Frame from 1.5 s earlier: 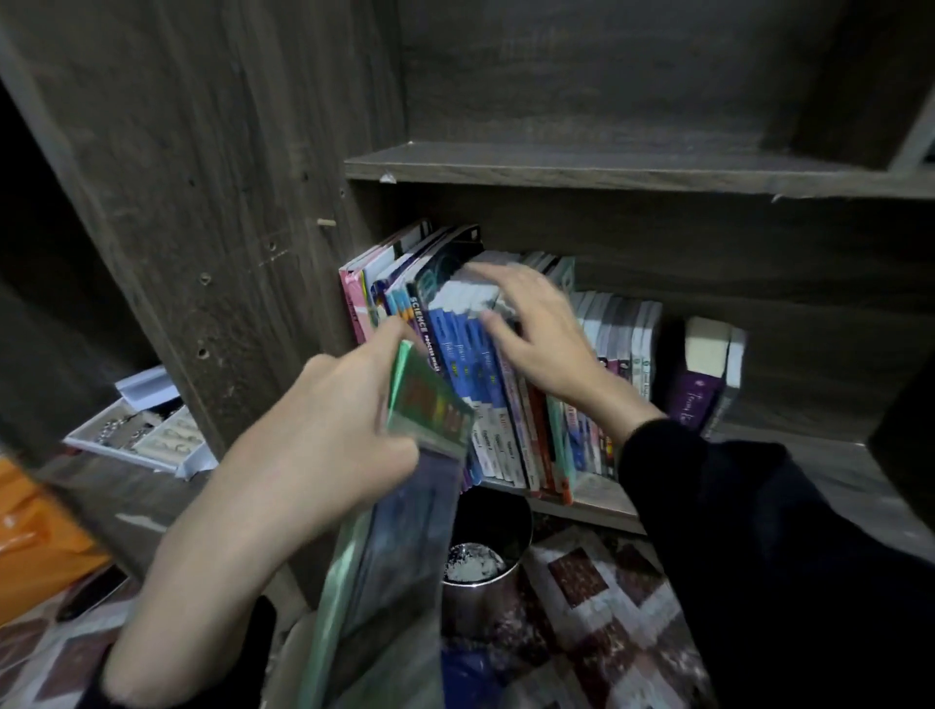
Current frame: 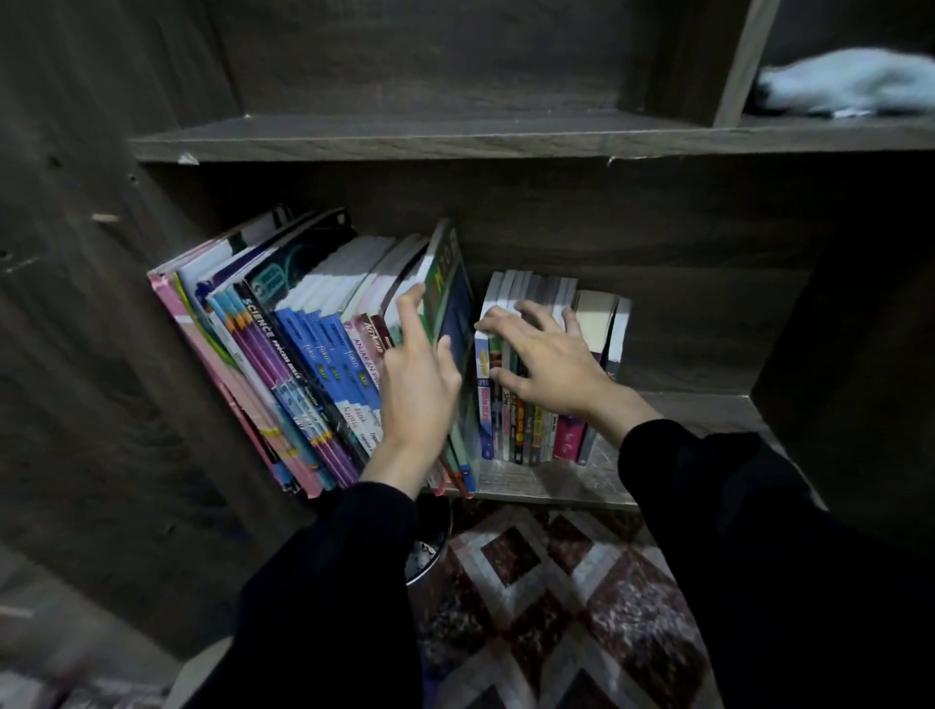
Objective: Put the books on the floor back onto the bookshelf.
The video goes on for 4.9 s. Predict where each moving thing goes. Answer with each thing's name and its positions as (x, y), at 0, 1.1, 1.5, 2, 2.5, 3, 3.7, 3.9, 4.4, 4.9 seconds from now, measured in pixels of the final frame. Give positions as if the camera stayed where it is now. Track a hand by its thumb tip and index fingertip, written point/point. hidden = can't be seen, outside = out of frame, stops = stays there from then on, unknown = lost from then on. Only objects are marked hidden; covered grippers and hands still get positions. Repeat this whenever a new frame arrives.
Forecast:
green 7.0 workbook: (450, 351) (449, 361) (405, 296) stops
teal and white Fizik book: (256, 373) (256, 373) (256, 373) (212, 385) (197, 387) (217, 448) (51, 628) (219, 582) (352, 500) (428, 362)
bunch of small colourful paperbacks: (526, 387) (521, 381) (493, 375) (457, 333) (457, 333) (457, 333) (457, 333) (489, 390) (508, 381) (523, 378)
left hand: (445, 336)/(421, 287) (435, 309)/(415, 265) (362, 286)/(355, 255) (220, 361)/(192, 297) (226, 392)/(194, 319) (208, 398)/(186, 335) (145, 462)/(180, 391) (268, 427)/(299, 339) (345, 377)/(361, 289) (401, 259)/(402, 166)
right hand: (488, 365)/(476, 317) (479, 370)/(468, 315) (463, 372)/(438, 318) (229, 341)/(182, 263) (233, 328)/(197, 270) (234, 331)/(201, 273) (306, 276)/(283, 230) (426, 310)/(413, 281) (460, 357)/(449, 310) (492, 361)/(475, 314)

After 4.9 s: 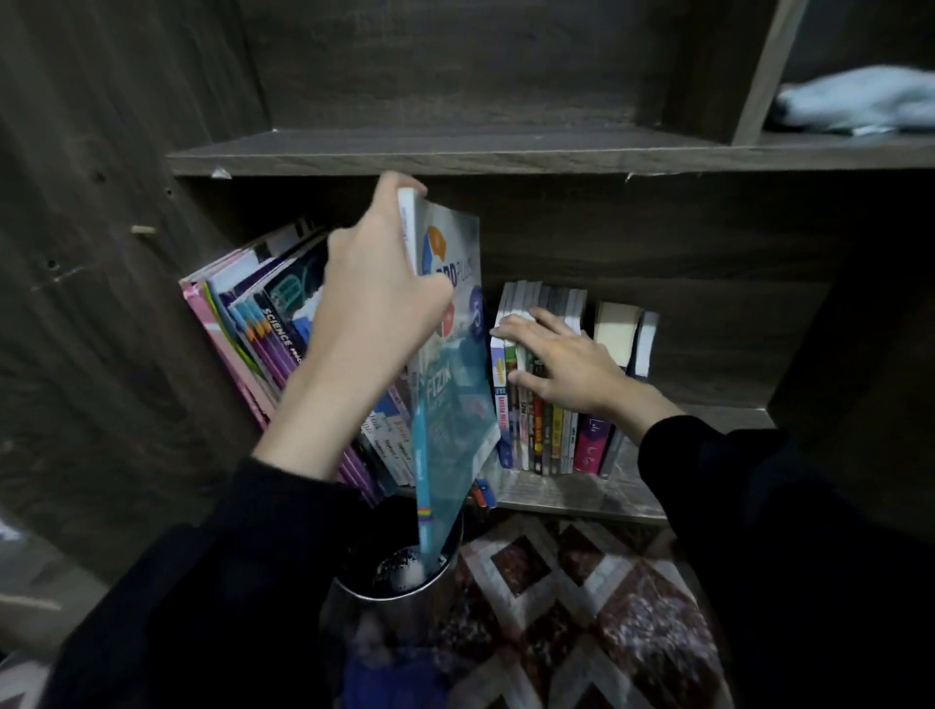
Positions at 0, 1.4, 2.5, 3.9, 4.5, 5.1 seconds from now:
teal and white Fizik book: (450, 373) (456, 369) (456, 387) (452, 393) stops
bunch of small colourful paperbacks: (538, 387) (492, 376) stops
left hand: (424, 272)/(427, 183) (480, 389)/(397, 345) (331, 424)/(263, 404) (294, 500)/(270, 476) (305, 460)/(312, 454) (420, 475)/(360, 420)
right hand: (507, 370)/(491, 323) (459, 499)/(500, 439) (424, 479)/(477, 423) (322, 483)/(326, 492) (328, 477)/(310, 476) (419, 495)/(463, 423)

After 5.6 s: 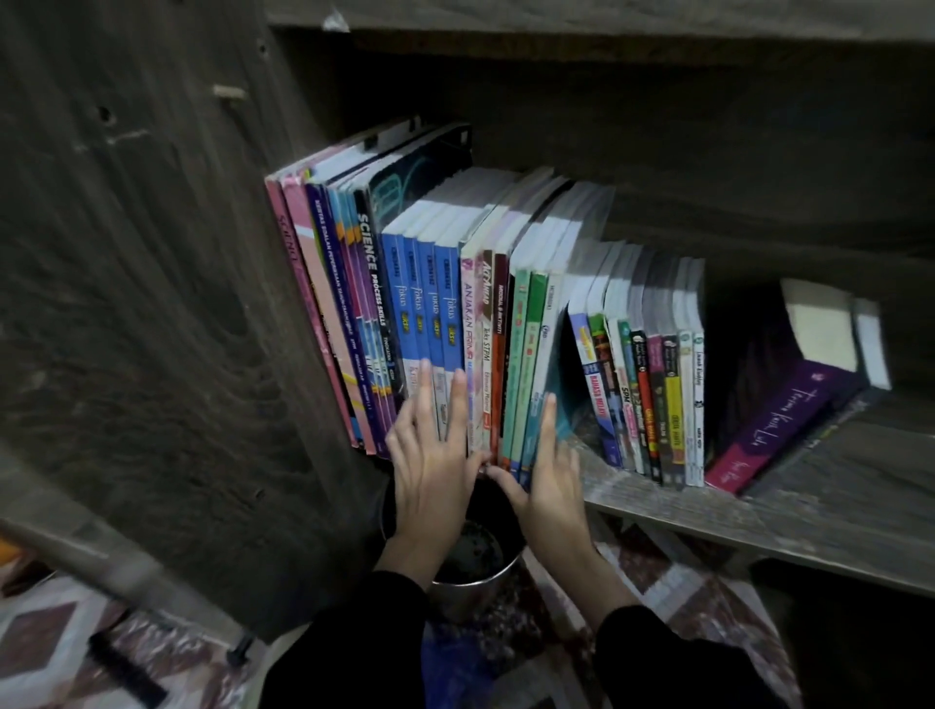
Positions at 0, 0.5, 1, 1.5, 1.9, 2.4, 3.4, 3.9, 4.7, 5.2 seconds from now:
teal and white Fizik book: (549, 358) (550, 362) (556, 407) stops
pink Anjakan maths book: (470, 344) (470, 344) (478, 319) (470, 325) (461, 361) (434, 412) (211, 541) (222, 494) (363, 277) (399, 315)
bunch of blue and white books: (430, 325) (430, 325) (430, 325) (430, 325) (430, 325) (430, 325) (433, 339) (437, 347) (450, 342) (455, 349)
left hand: (487, 456)/(440, 362) (510, 425)/(447, 320) (482, 306)/(463, 236) (483, 361)/(447, 287) (474, 385)/(421, 293) (421, 385)/(397, 291) (175, 235)/(135, 7) (177, 189)/outside (326, 196)/(288, 53) (421, 347)/(355, 279)
right hand: (488, 457)/(560, 391) (492, 424)/(572, 333) (500, 284)/(491, 220) (501, 280)/(493, 229) (500, 282)/(491, 235) (501, 281)/(492, 237) (431, 258)/(407, 184) (419, 288)/(401, 207) (438, 306)/(425, 214) (441, 311)/(426, 219)

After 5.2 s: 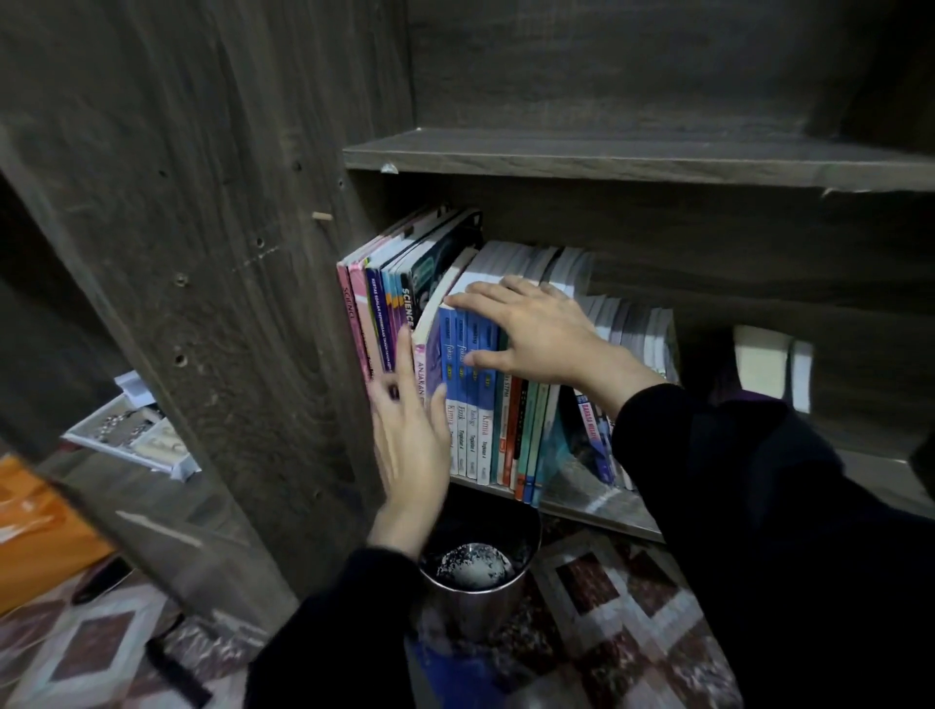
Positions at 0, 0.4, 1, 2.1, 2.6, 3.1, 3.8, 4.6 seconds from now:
pink Anjakan maths book: (428, 358) (425, 382) stops
teal Pendidikan Islam book: (498, 421) (498, 421) (498, 421) (498, 421) (498, 421) (499, 362) (480, 405) (334, 440)
left hand: (443, 381)/(397, 332) (479, 489)/(423, 451) (491, 464)/(436, 425) (492, 392)/(474, 273) (488, 390)/(482, 291) (496, 370)/(486, 299) (486, 391)/(470, 317) (334, 311)/(347, 215)
right hand: (458, 355)/(447, 288) (457, 356)/(444, 286) (468, 320)/(448, 254) (512, 396)/(523, 292) (510, 396)/(521, 294) (510, 396)/(523, 293) (511, 393)/(526, 292) (444, 346)/(430, 279)

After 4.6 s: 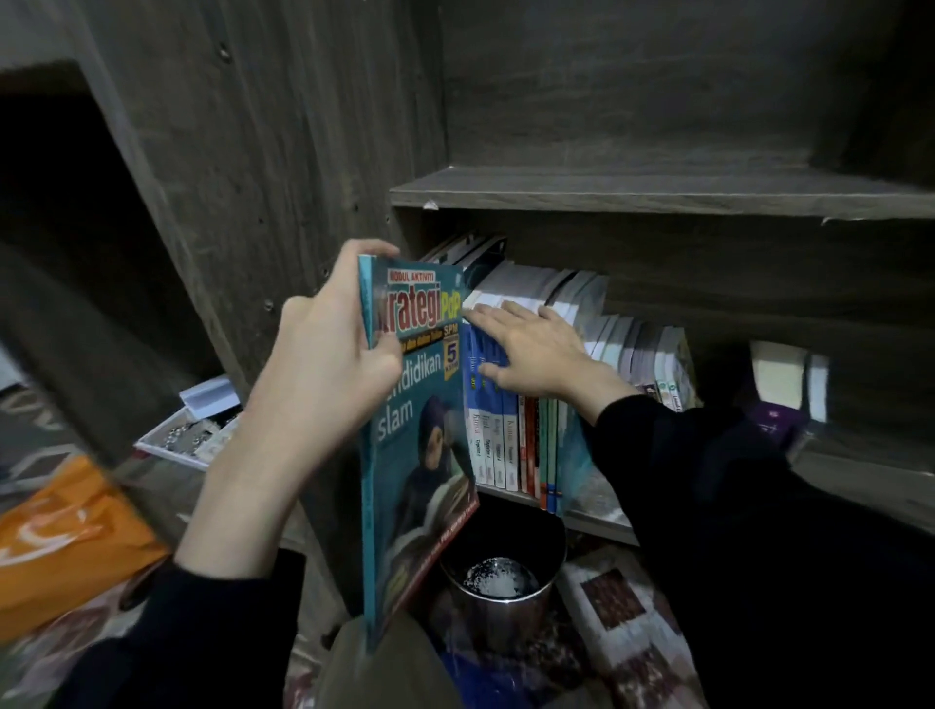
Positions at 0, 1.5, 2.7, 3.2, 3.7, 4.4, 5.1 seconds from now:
teal Pendidikan Islam book: (416, 431) (482, 403) (477, 396) (475, 386) stops
mint green OMG 6.0 book: (542, 439) (542, 439) (542, 439) (542, 439) (542, 439) (583, 398) (594, 427)
bunch of blue and white books: (491, 402) (513, 404) (511, 390) (527, 374) stops
left hand: (396, 330)/(411, 251) (488, 369)/(473, 310) (537, 443)/(468, 415) (530, 418)/(471, 407) (520, 414)/(481, 418) (538, 391)/(552, 333) (556, 412)/(546, 368)
right hand: (478, 361)/(465, 301) (498, 367)/(489, 313) (495, 362)/(475, 304) (535, 377)/(547, 312) (540, 401)/(554, 310) (553, 391)/(556, 307) (552, 386)/(561, 300)

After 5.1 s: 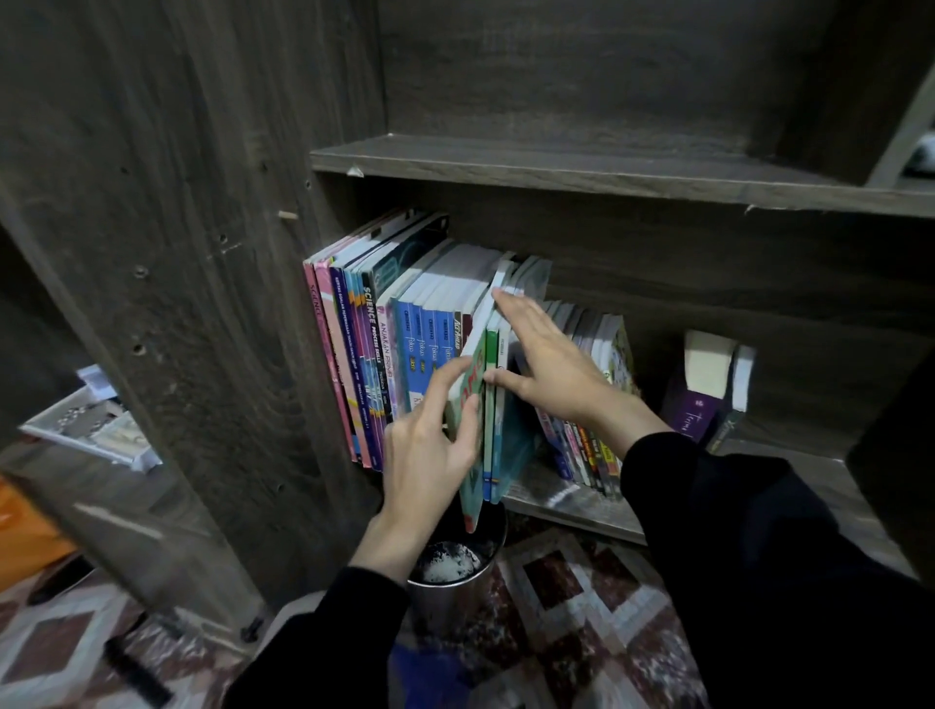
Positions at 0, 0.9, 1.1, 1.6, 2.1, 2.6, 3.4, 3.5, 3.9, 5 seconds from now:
mint green OMG 6.0 book: (472, 417) (177, 452) (205, 431) (234, 429) (337, 353) (404, 377) (406, 379) (406, 378) (407, 376) (413, 441)
bunch of blue and white books: (430, 351) (401, 386) (401, 390) (416, 395) (429, 394) (439, 396) (437, 388) (438, 386) (438, 389) (446, 390)
left hand: (480, 398)/(470, 352) (278, 314)/(307, 223) (264, 306)/(283, 212) (290, 303)/(302, 210) (354, 247)/(377, 176) (411, 359)/(406, 306) (459, 452)/(404, 410) (464, 447)/(409, 407) (428, 439)/(404, 398) (423, 329)/(422, 270)
right hand: (483, 371)/(495, 281) (446, 342)/(418, 271) (423, 352)/(394, 280) (441, 353)/(416, 290) (453, 360)/(428, 294) (452, 362)/(426, 299) (443, 358)/(418, 291) (441, 358)/(416, 291) (441, 358)/(416, 291) (535, 329)/(514, 295)

